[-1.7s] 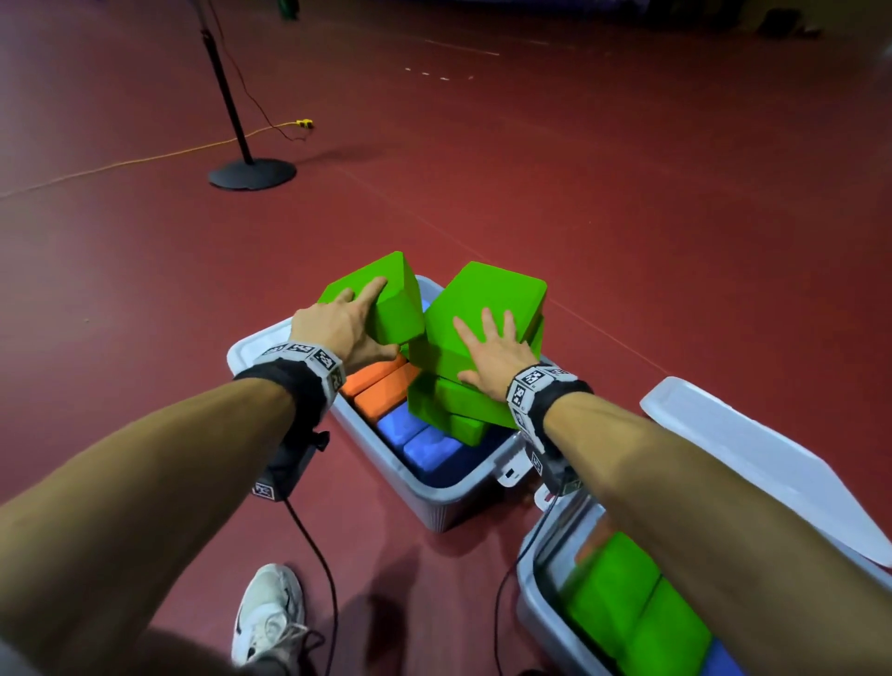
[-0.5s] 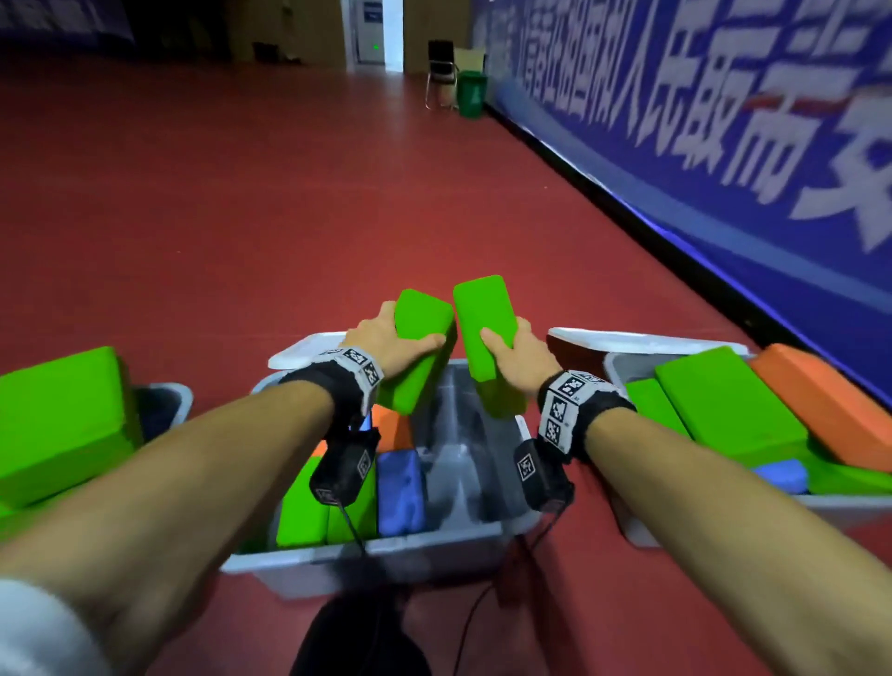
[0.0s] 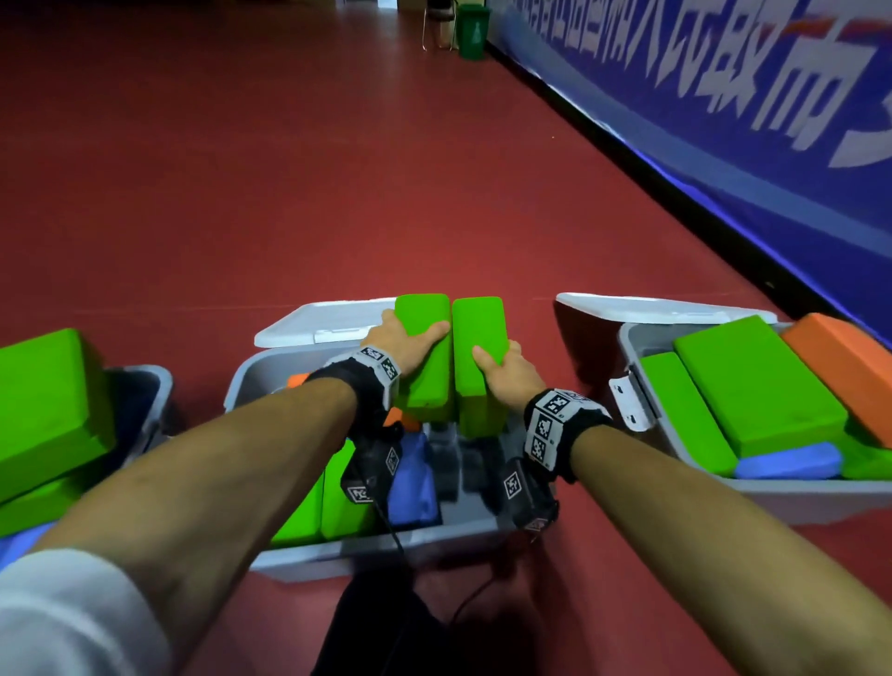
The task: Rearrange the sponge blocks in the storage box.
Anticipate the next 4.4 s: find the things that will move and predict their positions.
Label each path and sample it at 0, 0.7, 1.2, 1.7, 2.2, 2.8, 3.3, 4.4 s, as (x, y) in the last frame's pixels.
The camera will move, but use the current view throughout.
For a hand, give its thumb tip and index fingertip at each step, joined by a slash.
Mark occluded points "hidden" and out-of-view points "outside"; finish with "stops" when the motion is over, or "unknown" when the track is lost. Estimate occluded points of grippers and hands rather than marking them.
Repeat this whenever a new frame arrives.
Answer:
green sponge block: (424, 354) (428, 376) (440, 392) (435, 407) (429, 410) (429, 409) (431, 407) (440, 419)
green sponge block: (479, 360) (473, 371) (475, 389) (465, 401) (461, 391) (463, 393) (462, 389) (469, 393)
left hand: (446, 322)/(396, 324) (447, 336)/(393, 332) (461, 351)/(413, 351) (440, 404)/(425, 362) (427, 436)/(424, 384) (429, 456)/(419, 393) (411, 467)/(421, 396) (418, 466)/(418, 398)
right hand: (474, 347)/(506, 345) (462, 358)/(484, 362) (468, 388)/(489, 357) (470, 448)/(468, 386) (467, 431)/(458, 376) (455, 455)/(461, 386) (448, 440)/(439, 380) (468, 434)/(441, 388)

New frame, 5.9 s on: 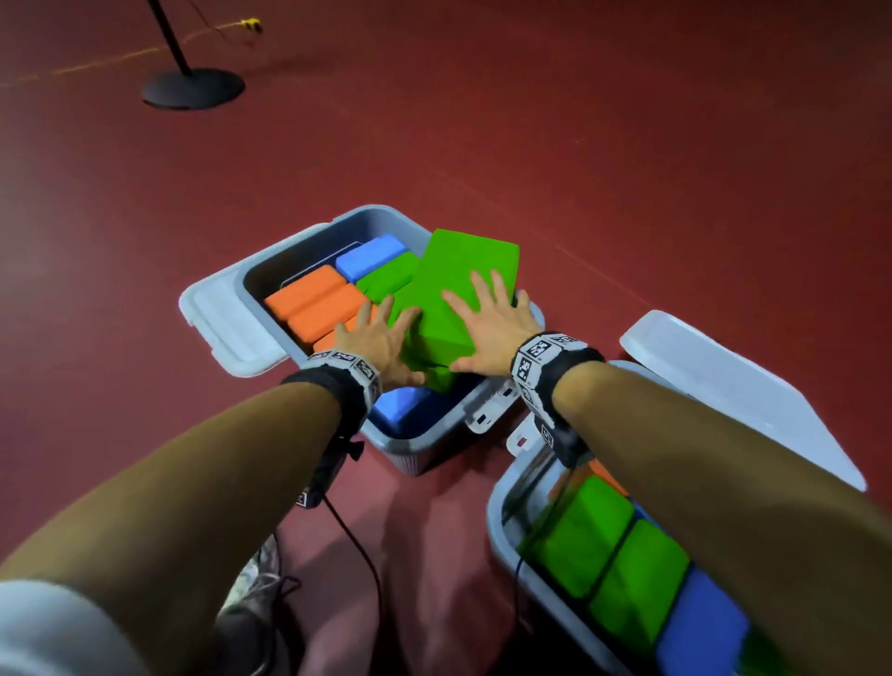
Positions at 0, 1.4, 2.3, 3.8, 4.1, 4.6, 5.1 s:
green sponge block: (463, 293) (542, 330) (645, 369) (844, 600) outside outside outside
green sponge block: (415, 342) (437, 315) (545, 325) (686, 497) (841, 535) outside outside
left hand: (427, 380)/(417, 305) (453, 383)/(454, 322) (567, 356)/(564, 301) (722, 588)/(733, 499) outside/(869, 480) outside outside
right hand: (450, 366)/(447, 286) (514, 396)/(528, 332) (606, 414)/(630, 340) (757, 620)/(807, 552) outside outside outside

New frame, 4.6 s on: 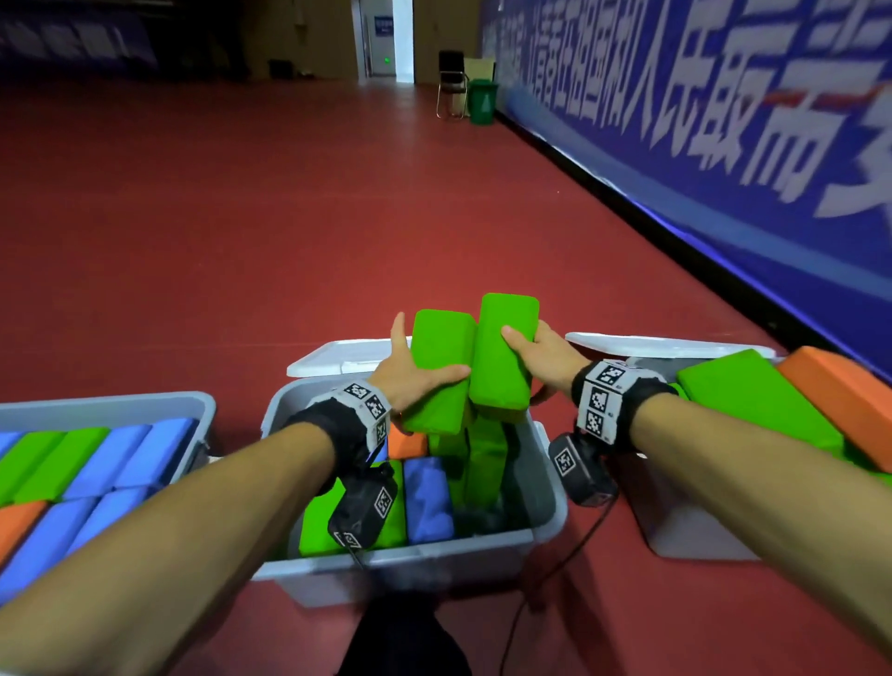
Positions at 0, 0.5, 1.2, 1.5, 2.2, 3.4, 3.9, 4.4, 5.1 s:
green sponge block: (503, 353) (522, 421) (530, 444) (521, 457) (513, 466) (505, 474) (509, 480) (510, 476) (508, 484)
green sponge block: (438, 371) (461, 424) (476, 442) (469, 461) (466, 470) (459, 478) (463, 483) (465, 480) (464, 488)
left hand: (471, 371)/(401, 318) (483, 370)/(431, 350) (500, 400)/(448, 387) (499, 432)/(444, 407) (474, 495)/(468, 424) (472, 508)/(462, 434) (474, 523)/(466, 443) (478, 516)/(468, 443) (476, 527)/(466, 452)
right hand: (502, 330)/(513, 342) (507, 366)/(525, 399) (515, 400)/(514, 418) (508, 430)/(521, 402) (516, 494)/(494, 423) (506, 504)/(480, 426) (508, 516)/(486, 436) (508, 506)/(485, 434) (507, 516)/(485, 441)

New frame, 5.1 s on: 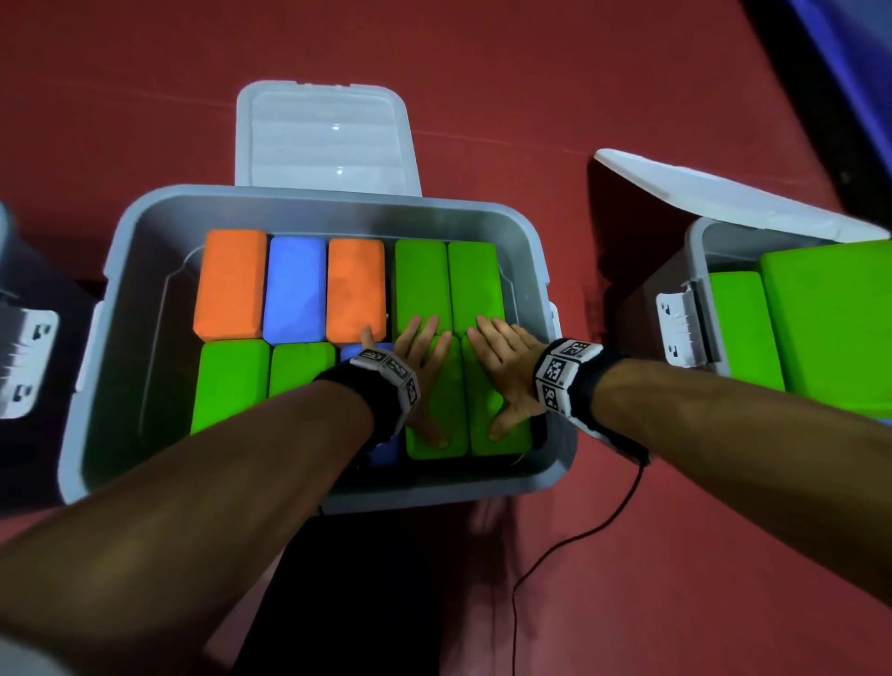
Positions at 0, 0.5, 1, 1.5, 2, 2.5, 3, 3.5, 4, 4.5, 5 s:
green sponge block: (498, 394) (493, 394) (493, 400) (519, 388) stops
green sponge block: (436, 397) (433, 397) (437, 402) (506, 416) stops
left hand: (446, 442)/(443, 334) (478, 418)/(460, 329) (480, 433)/(462, 340) (417, 425)/(406, 340) (370, 399)/(356, 309) (538, 425)/(556, 331) (649, 394)/(676, 318) (784, 437)/(799, 369) (775, 432)/(774, 341) (757, 434)/(760, 338) (755, 427)/(769, 343)
right hand: (489, 435)/(473, 325) (490, 435)/(485, 326) (487, 449)/(490, 335) (482, 438)/(475, 344) (430, 407)/(443, 320) (589, 469)/(640, 386) (728, 439)/(787, 366) (849, 459)/outside (820, 419)/(854, 334) (815, 424)/(834, 325) (831, 401)/(848, 315)

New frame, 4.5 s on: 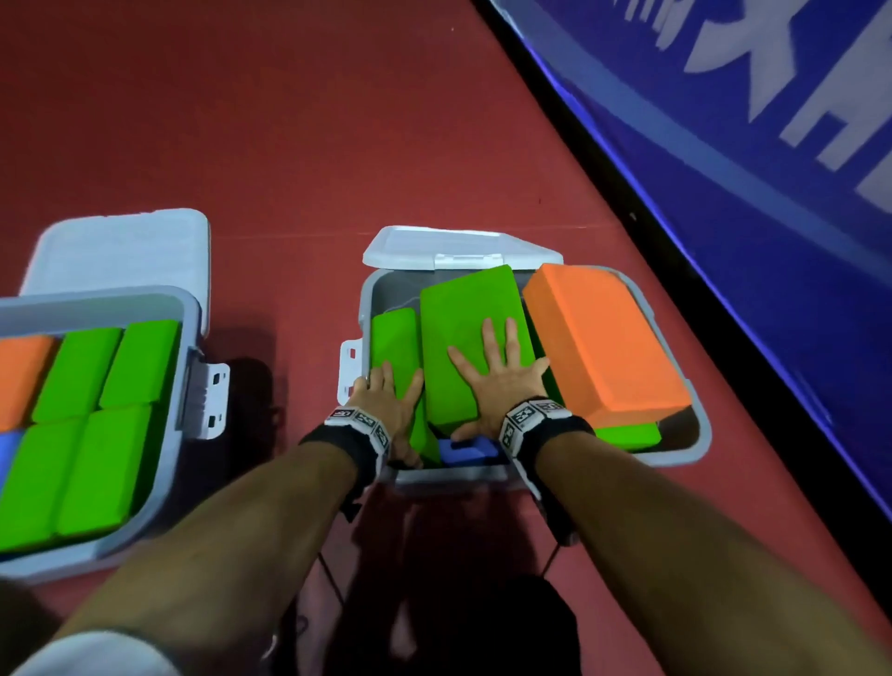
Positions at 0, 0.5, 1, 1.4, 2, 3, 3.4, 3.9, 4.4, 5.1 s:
green sponge block: (477, 346) (477, 339) (501, 319) (520, 308) (502, 332) (371, 251) (57, 363) (45, 435) (46, 468) (46, 468)
orange sponge block: (604, 344) (604, 344) (604, 344) (604, 344) (611, 336) (543, 243) (207, 227) (51, 308) (9, 365) (61, 365)
left hand: (420, 458)/(417, 364) (408, 451)/(420, 368) (411, 453)/(425, 380) (473, 373)/(463, 288) (544, 357)/(484, 301) (441, 300)/(401, 232) (148, 376)/(69, 330) (59, 413)/outside (34, 429)/outside (429, 382)/(413, 318)
right hand: (447, 438)/(454, 341) (452, 413)/(460, 329) (485, 382)/(481, 304) (519, 388)/(512, 297) (572, 398)/(631, 331) (530, 327)/(559, 243) (231, 317)/(229, 224) (120, 362)/(56, 303) (97, 407)/(20, 346) (487, 358)/(502, 305)

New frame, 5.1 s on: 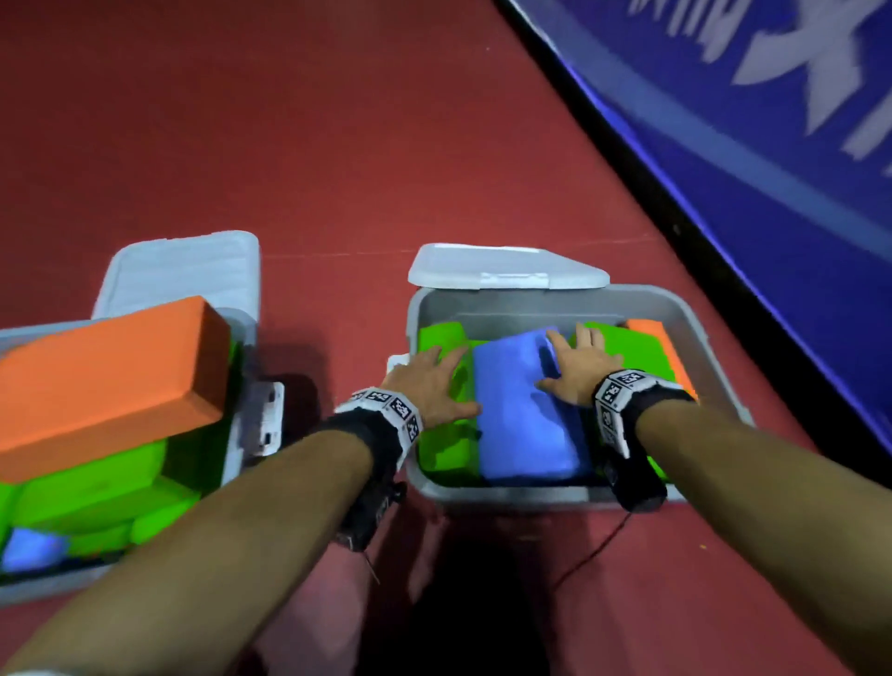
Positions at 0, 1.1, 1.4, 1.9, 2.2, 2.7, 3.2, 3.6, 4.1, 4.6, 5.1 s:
green sponge block: (446, 397) (468, 396) (470, 386) (460, 380) (456, 271) (65, 179) outside outside stops
blue sponge block: (527, 407) (555, 405) (550, 395) (533, 377) (541, 284) (325, 204) (59, 171) outside outside outside outside
left hand: (479, 408)/(461, 343) (502, 449)/(468, 368) (495, 407)/(450, 336) (489, 397)/(458, 338) (483, 331)/(418, 238) (154, 281)/(171, 145) (74, 451)/(96, 321) (2, 408)/outside outside (233, 286)/(188, 205) (166, 290)/(109, 204)
right hand: (535, 384)/(550, 329) (543, 438)/(558, 371) (535, 457)/(548, 367) (511, 417)/(542, 348) (531, 339)/(590, 253) (375, 276)/(402, 161) (231, 263)/(185, 133) (191, 308)/(72, 217) (88, 330)/(49, 220) (392, 286)/(379, 199) (239, 321)/(222, 233)

